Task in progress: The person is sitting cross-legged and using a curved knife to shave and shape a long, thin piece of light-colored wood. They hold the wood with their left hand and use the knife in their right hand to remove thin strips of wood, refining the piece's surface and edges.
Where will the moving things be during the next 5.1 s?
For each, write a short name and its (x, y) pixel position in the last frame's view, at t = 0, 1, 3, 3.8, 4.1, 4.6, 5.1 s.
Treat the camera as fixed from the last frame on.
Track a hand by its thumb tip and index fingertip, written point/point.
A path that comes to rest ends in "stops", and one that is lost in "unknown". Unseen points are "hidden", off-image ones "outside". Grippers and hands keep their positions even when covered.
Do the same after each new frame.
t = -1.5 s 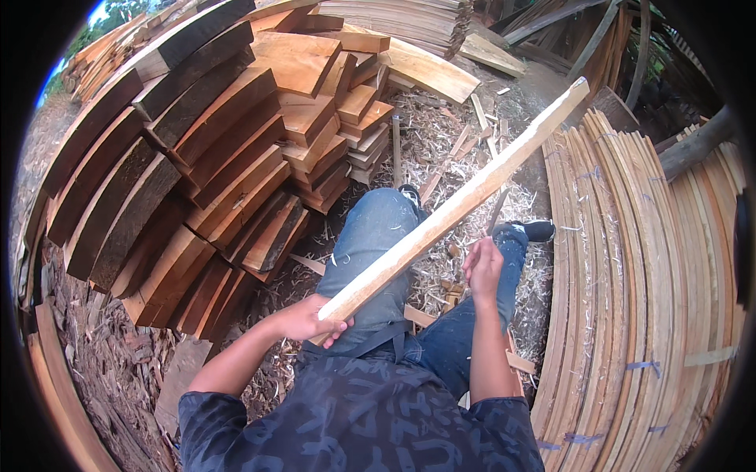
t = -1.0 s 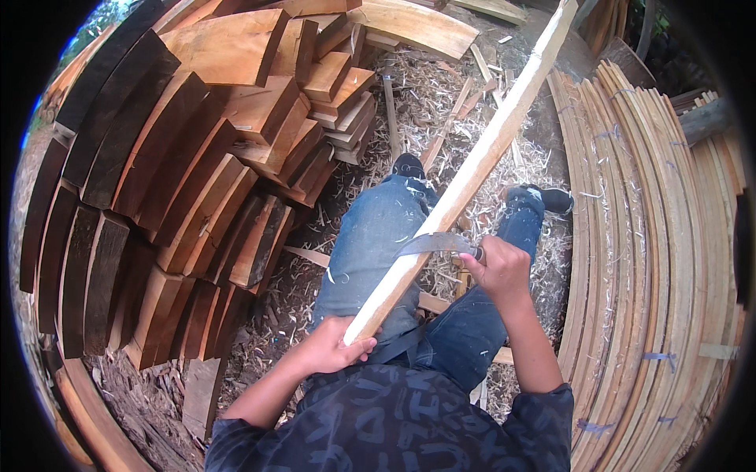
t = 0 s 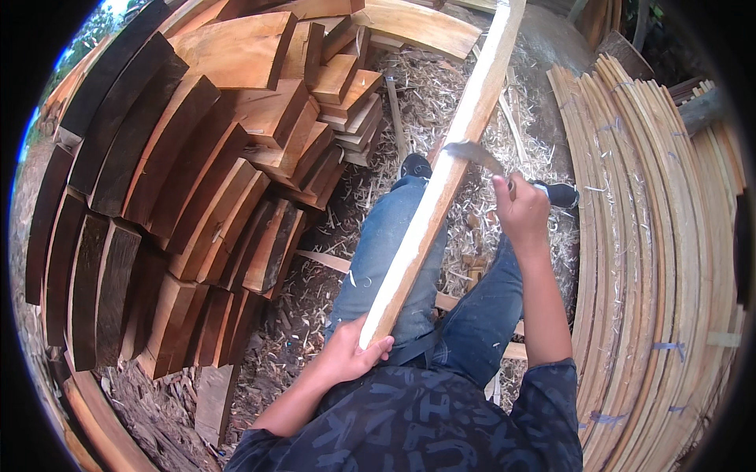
long pale wooden slat: (449, 171) (500, 160) (462, 147) (512, 174) (518, 197) (534, 188) (458, 174)
curved knife with wooden handle: (486, 160) (479, 274) (487, 288) (522, 267) (538, 228) (550, 212) (472, 252)
left hand: (389, 339)/(388, 328) (369, 326)/(366, 305) (365, 314)/(348, 286) (344, 312)/(311, 295) (342, 319)/(305, 300) (338, 348)/(344, 339) (363, 338)/(355, 323)
right hand: (493, 174)/(513, 197) (470, 278)/(478, 294) (468, 289)/(465, 309) (496, 273)/(491, 294) (504, 237)/(499, 225) (497, 227)/(490, 217) (454, 262)/(458, 281)

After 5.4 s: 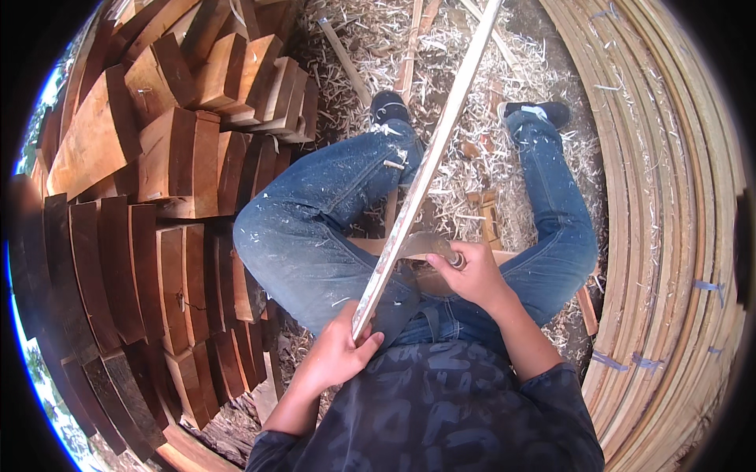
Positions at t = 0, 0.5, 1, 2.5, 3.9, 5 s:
long pale wooden slat: (430, 163) (449, 223) (448, 240) (443, 236) (405, 250) (403, 255)
curved knife with wooden handle: (435, 245) (436, 286) (484, 220) (497, 164) (439, 223) (430, 237)
left hand: (377, 337)/(369, 319) (405, 339)/(401, 315) (409, 340)/(408, 316) (403, 333)/(408, 311) (346, 354)/(361, 331) (349, 349)/(364, 329)
right hand: (431, 259)/(446, 262) (456, 294)/(459, 286) (496, 241)/(501, 237) (513, 189)/(521, 188) (467, 244)/(471, 230) (461, 250)/(463, 236)

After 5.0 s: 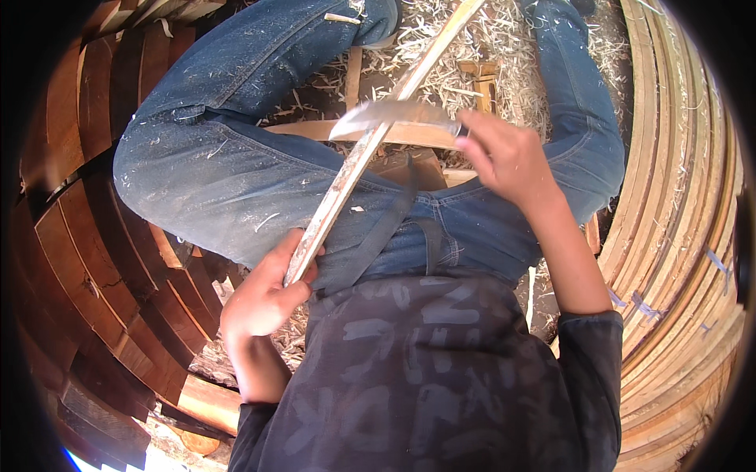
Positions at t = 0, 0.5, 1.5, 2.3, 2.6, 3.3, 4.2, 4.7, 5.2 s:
long pale wooden slat: (369, 142) (369, 134) (431, 152) (435, 158) (431, 166) (444, 169) (437, 172) (430, 177) (429, 174)
curved knife with wooden handle: (411, 113) (468, 83) (415, 190) (444, 148) (428, 173) (423, 178) (541, 99) (448, 138) (429, 126)
left hand: (302, 289)/(320, 255) (300, 286)/(328, 246) (371, 293)/(412, 254) (375, 280)/(422, 249) (374, 279)/(425, 250) (386, 283)/(438, 250) (380, 289)/(434, 254) (384, 281)/(424, 242) (378, 287)/(424, 249)
right hand: (460, 135)/(461, 114) (480, 120)/(472, 130) (429, 209)/(473, 216) (449, 166)/(493, 177) (438, 203)/(482, 208) (455, 227)/(480, 201) (549, 132)/(557, 114) (481, 174)/(488, 152) (472, 162)/(474, 137)

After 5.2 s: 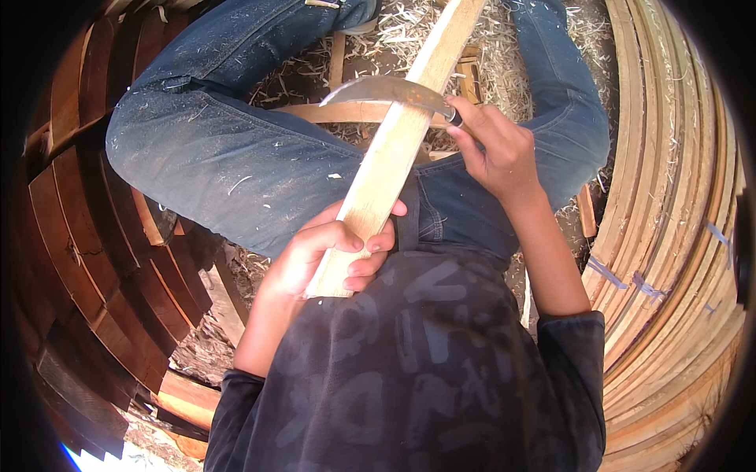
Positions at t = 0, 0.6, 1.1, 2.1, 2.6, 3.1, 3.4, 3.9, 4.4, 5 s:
long pale wooden slat: (404, 127) (397, 124) (380, 120) (387, 105) (390, 101) (395, 94) (388, 100) (390, 99) (381, 106) (382, 114)
curved knife with wooden handle: (408, 93) (465, 34) (466, 42) (432, 67) (453, 42) (485, 8) (471, 12) (457, 22) (474, 12) (449, 44)
left hand: (354, 245)/(404, 209) (332, 261)/(386, 213) (301, 269)/(362, 223) (309, 246)/(364, 209) (314, 245)/(367, 209) (313, 242)/(367, 206) (310, 244)/(366, 206) (306, 242)/(364, 207) (302, 245)/(361, 207) (312, 246)/(360, 206)
right hand: (453, 127)/(453, 102) (488, 72)/(495, 55) (488, 74)/(499, 57) (456, 101)/(475, 99) (475, 77)/(494, 76) (506, 48)/(524, 53) (490, 46)/(510, 50) (475, 58)/(495, 60) (487, 45)/(507, 49) (449, 89)/(456, 89)

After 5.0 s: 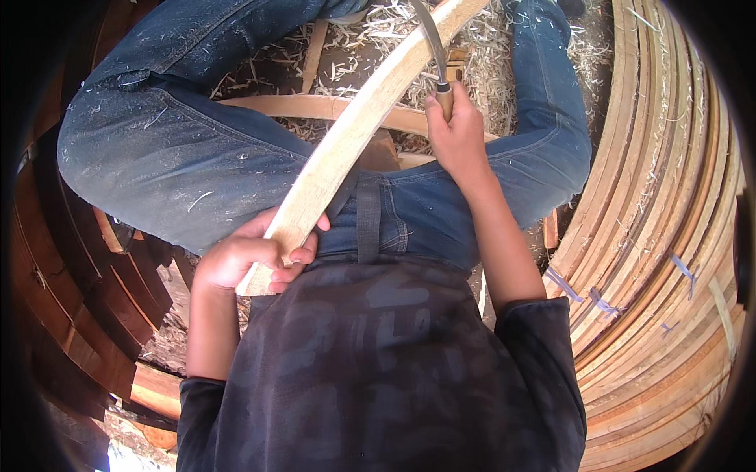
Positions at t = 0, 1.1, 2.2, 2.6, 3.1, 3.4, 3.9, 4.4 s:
long pale wooden slat: (354, 126) (362, 144) (373, 163) (384, 159) (365, 129) (377, 133) (370, 157) (377, 155)
curved knife with wooden handle: (437, 50) (371, 163) (429, 114) (541, 78) (422, 66) (371, 156) (396, 124) (488, 99)
left hand: (275, 268)/(324, 222) (306, 294)/(332, 232) (320, 289)/(348, 224) (323, 294)/(343, 243) (283, 286)/(327, 221) (287, 295)/(346, 230) (294, 297)/(351, 232) (290, 299)/(366, 242)
right hand: (429, 98)/(436, 97) (396, 189)/(407, 179) (457, 138)/(468, 131) (539, 103)/(544, 108) (455, 106)/(469, 109) (416, 178)/(422, 162) (437, 136)/(444, 121) (484, 119)/(492, 133)

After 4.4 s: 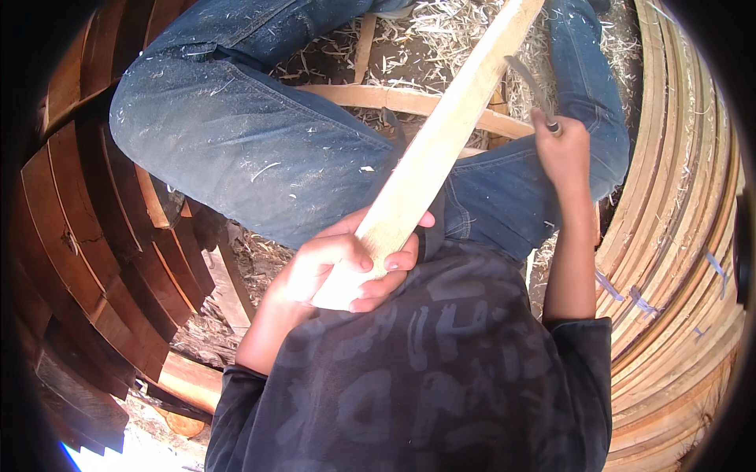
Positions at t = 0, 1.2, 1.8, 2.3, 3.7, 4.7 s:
long pale wooden slat: (446, 130) (435, 107) (452, 114) (460, 123) (449, 98) (470, 103)
curved knife with wooden handle: (535, 91) (444, 143) (427, 178) (507, 69) (567, 74) (583, 64)
left hand: (358, 267)/(431, 218) (419, 251)/(442, 182) (414, 265)/(458, 203) (423, 265)/(468, 187) (404, 262)/(450, 183) (424, 253)/(475, 179)
right hand: (533, 110)/(541, 125) (468, 166)/(477, 164) (470, 183)/(478, 172) (532, 107)/(547, 117) (552, 86)/(557, 105) (581, 89)/(585, 100)

